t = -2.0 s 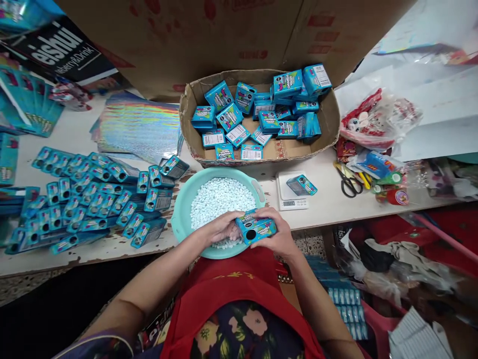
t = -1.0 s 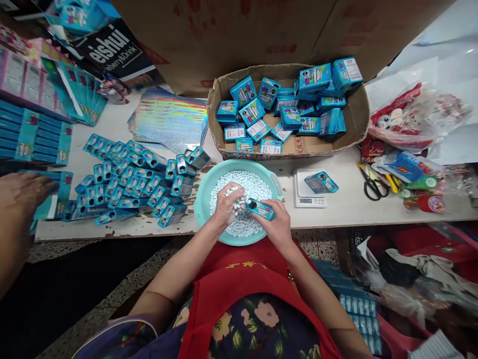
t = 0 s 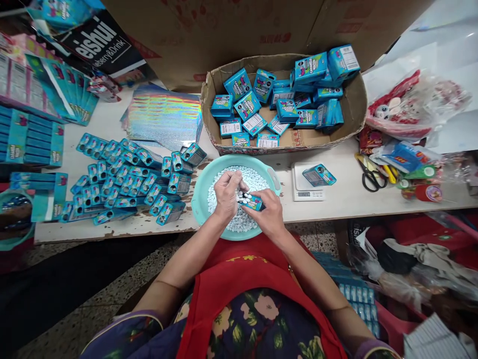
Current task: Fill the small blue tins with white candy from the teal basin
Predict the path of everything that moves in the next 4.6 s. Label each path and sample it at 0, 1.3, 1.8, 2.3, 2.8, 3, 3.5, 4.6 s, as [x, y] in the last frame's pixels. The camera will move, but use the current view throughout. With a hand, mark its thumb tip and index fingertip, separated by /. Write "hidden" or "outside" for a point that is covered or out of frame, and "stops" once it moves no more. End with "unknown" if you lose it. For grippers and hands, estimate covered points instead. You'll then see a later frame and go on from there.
small blue candy tin: [251, 201] [272, 200] [251, 205] [254, 205] [257, 202] [260, 201] [257, 202] [306, 229]
left hand: [241, 171]/[240, 183] [249, 191]/[246, 195] [233, 179]/[235, 185] [243, 176]/[244, 186] [239, 173]/[246, 186] [241, 173]/[249, 190] [244, 183]/[248, 195] [265, 181]/[264, 179]
right hand: [244, 205]/[247, 195] [267, 204]/[272, 193] [244, 208]/[247, 197] [247, 207]/[251, 197] [250, 205]/[255, 194] [252, 207]/[258, 194] [249, 204]/[254, 194] [299, 233]/[306, 223]

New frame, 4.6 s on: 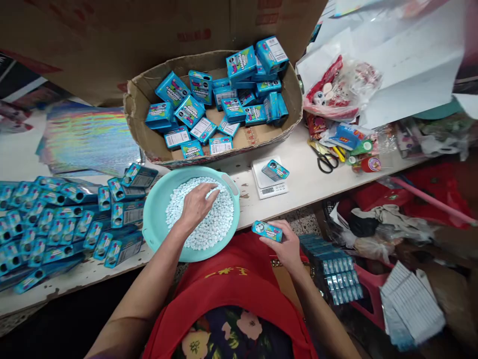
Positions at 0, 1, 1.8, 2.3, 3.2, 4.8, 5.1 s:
small blue candy tin: [267, 231] [271, 218] [265, 218] [268, 211] [248, 207] [134, 200] [134, 200]
small blue candy tin: [276, 171] [126, 162] [135, 173] stops
small blue candy tin: [234, 110] [234, 110] [234, 110] [234, 110] [234, 110] [233, 110] [237, 187]
left hand: [218, 191]/[219, 187] [123, 170]/[101, 159] [142, 170]/[142, 171] [200, 198]/[200, 197] [206, 201]/[209, 198] [191, 203]/[180, 197] [215, 196]/[212, 195]
right hand: [262, 237]/[267, 224] [263, 221]/[269, 212] [257, 221]/[262, 211] [258, 215]/[264, 206] [235, 212]/[241, 198] [224, 99]/[228, 104] [229, 186]/[232, 170]

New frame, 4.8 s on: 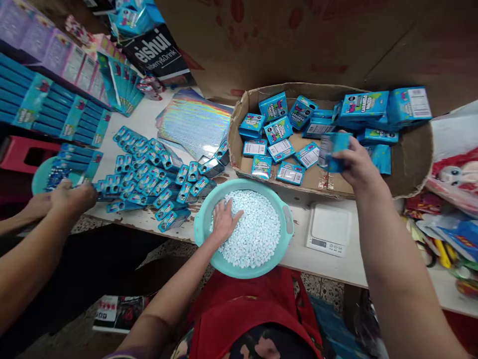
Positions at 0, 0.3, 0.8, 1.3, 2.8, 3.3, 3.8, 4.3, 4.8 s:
small blue candy tin: [335, 152] [304, 232] [283, 251] [263, 241] [262, 238] [277, 254] [282, 248] [260, 244] [263, 242]
left hand: [240, 212]/[233, 200] [266, 218]/[262, 215] [246, 206]/[249, 210] [256, 215]/[255, 216] [259, 214]/[260, 220] [267, 206]/[265, 206] [255, 222]/[251, 225] [247, 218]/[243, 218] [254, 211]/[252, 219]
right hand: [337, 141]/[333, 143] [305, 235]/[308, 214] [280, 255]/[287, 241] [258, 245]/[262, 234] [254, 243]/[262, 230] [268, 265]/[278, 249] [275, 254]/[286, 241] [251, 248]/[257, 235] [253, 247]/[260, 234]

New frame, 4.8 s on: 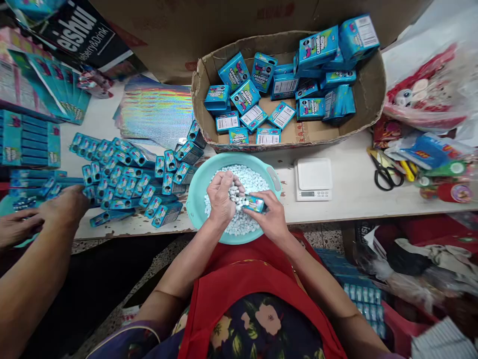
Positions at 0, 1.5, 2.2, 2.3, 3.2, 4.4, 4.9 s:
small blue candy tin: [253, 203] [255, 203] [263, 203] [265, 204] [331, 174] [325, 173] [269, 194]
left hand: [232, 172]/[234, 182] [221, 171]/[231, 183] [256, 199]/[253, 184] [251, 197]/[249, 182] [283, 190]/[273, 184] [249, 165]/[250, 176] [253, 159]/[252, 177]
right hand: [243, 209]/[247, 196] [249, 210]/[255, 196] [256, 212]/[259, 196] [261, 214]/[264, 197] [327, 177]/[334, 169] [324, 176]/[336, 168] [262, 198]/[267, 186]

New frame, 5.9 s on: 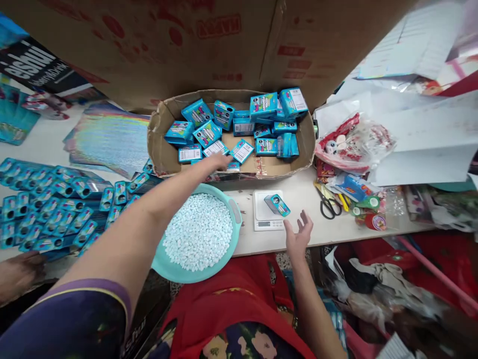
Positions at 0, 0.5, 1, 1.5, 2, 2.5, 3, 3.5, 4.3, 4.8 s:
small blue candy tin: [277, 204] [277, 204] [277, 204] [277, 204] [277, 204] [282, 207] [270, 204] [132, 232] [127, 236] [127, 236]
small blue candy tin: [230, 166] [218, 159] [261, 252] [276, 253] [283, 251] [291, 255] [285, 253] [258, 239] [246, 246] [258, 243]
left hand: [229, 173]/[232, 165] [219, 173]/[213, 162] [214, 224]/[217, 220] [206, 218]/[208, 219] [253, 212]/[255, 215] [278, 199]/[282, 201] [265, 213]/[262, 199] [139, 238]/[126, 231] [242, 255]/[254, 239] [223, 214]/[218, 205]
right hand: [286, 221]/[303, 211] [283, 239]/[292, 229] [260, 255]/[266, 248] [277, 254]/[282, 251] [284, 252]/[287, 249] [293, 256]/[296, 254] [284, 254]/[292, 249] [255, 243]/[264, 232] [246, 256]/[262, 231] [256, 242]/[260, 233]

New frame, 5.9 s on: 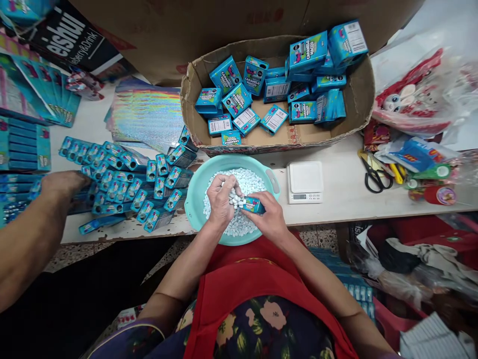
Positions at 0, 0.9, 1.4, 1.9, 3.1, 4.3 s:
small blue candy tin: [250, 204] [252, 203] [252, 206] [265, 208] [255, 204] [254, 202]
left hand: [234, 177]/[233, 185] [232, 178]/[238, 186] [241, 181]/[248, 192] [239, 192]/[233, 188] [239, 180]/[237, 182] [234, 175]/[237, 188]
right hand: [243, 211]/[245, 198] [245, 208]/[247, 198] [244, 209]/[247, 199] [260, 215]/[266, 201] [248, 211]/[251, 199] [247, 207]/[251, 194]

